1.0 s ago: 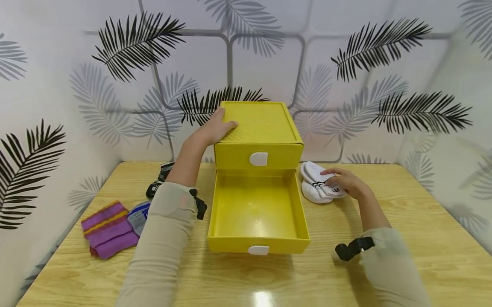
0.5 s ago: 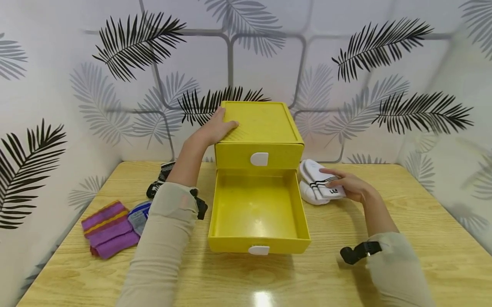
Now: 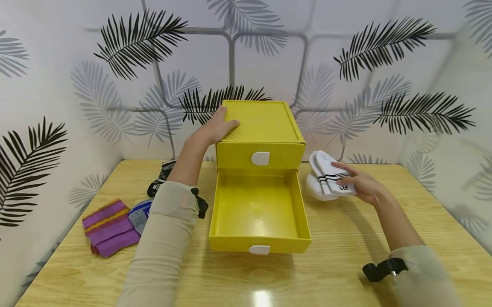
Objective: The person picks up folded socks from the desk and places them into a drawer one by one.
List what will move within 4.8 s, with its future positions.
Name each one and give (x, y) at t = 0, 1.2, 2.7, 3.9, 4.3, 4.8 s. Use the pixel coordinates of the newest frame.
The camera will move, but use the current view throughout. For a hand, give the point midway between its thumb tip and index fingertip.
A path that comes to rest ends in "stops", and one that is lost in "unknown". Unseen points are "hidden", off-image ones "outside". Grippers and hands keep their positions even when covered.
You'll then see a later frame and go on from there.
white socks with black stripes: (328, 177) (305, 195) (271, 212) (278, 213) stops
gray socks with blue label: (140, 216) (140, 216) (140, 216) (140, 216) (140, 216) (162, 224)
left hand: (234, 116) (234, 116) (235, 115) (232, 115) (205, 137) (168, 216)
right hand: (326, 171) (309, 182) (286, 203) (287, 119) stops

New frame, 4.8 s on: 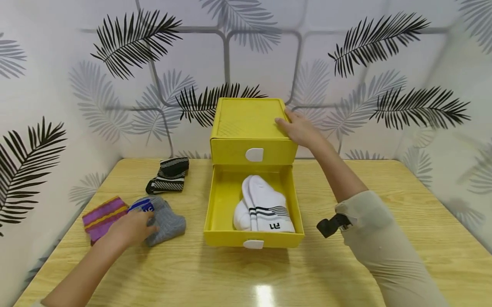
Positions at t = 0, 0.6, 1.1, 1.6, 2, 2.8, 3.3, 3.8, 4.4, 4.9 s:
gray socks with blue label: (160, 221) (177, 215) (179, 214) (182, 211) (181, 198) (221, 195) (241, 201) (243, 200) (237, 202) (236, 204)
left hand: (166, 213) (185, 209) (188, 208) (189, 203) (187, 191) (220, 187) (242, 195) (239, 193) (229, 190) (228, 192)

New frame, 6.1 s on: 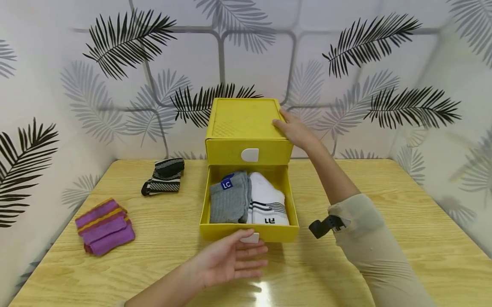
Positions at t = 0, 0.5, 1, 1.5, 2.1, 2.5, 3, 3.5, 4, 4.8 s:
gray socks with blue label: (230, 198) (230, 198) (230, 198) (230, 198) (240, 183) (230, 181) (230, 181) (230, 181) hidden hidden
yellow drawer with white handle: (249, 230) (249, 215) (250, 207) (251, 207) (251, 207) (251, 207) (251, 207) (251, 195) (250, 183) (249, 176)
left hand: (258, 230) (259, 216) (260, 210) (246, 191) (244, 178) (270, 224) (260, 208) (260, 196) (259, 184) (258, 176)

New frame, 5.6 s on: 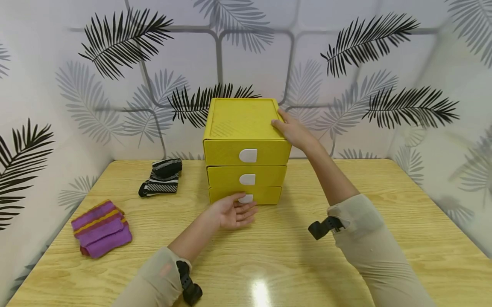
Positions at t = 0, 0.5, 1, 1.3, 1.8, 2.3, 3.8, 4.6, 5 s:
black patterned socks: (162, 177) (162, 177) (162, 177) (162, 177) (162, 177) (162, 177) (162, 177) (166, 174) (181, 183)
yellow drawer with white handle: (246, 196) (246, 204) (246, 216) (247, 218) (249, 228) (250, 240) (249, 249) stops
left hand: (249, 193) (250, 203) (251, 216) (252, 218) (255, 228) (256, 241) (195, 197) (182, 178) (193, 185)

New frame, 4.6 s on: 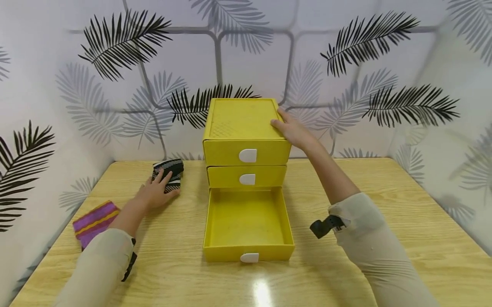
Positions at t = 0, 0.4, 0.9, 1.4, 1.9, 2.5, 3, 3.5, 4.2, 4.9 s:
black patterned socks: (167, 176) (182, 185) (182, 188) (186, 189) (185, 188) (186, 189) (188, 192) (179, 193) (184, 206) (201, 217)
left hand: (183, 179) (194, 186) (184, 178) (190, 182) (189, 180) (184, 176) (192, 181) (182, 180) (186, 189) (203, 198)

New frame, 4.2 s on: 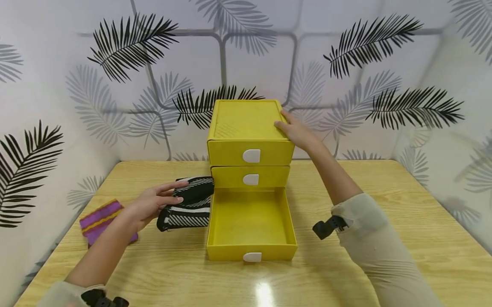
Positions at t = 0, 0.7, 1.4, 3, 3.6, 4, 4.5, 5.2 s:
black patterned socks: (188, 204) (204, 214) (251, 217) (267, 221) stops
purple socks with orange stripes: (101, 222) (101, 222) (101, 222) (101, 222) (101, 222) (113, 229) (125, 221) hidden
left hand: (190, 187) (206, 196) (248, 199) (257, 207) (191, 189) (130, 210) (140, 209) unknown

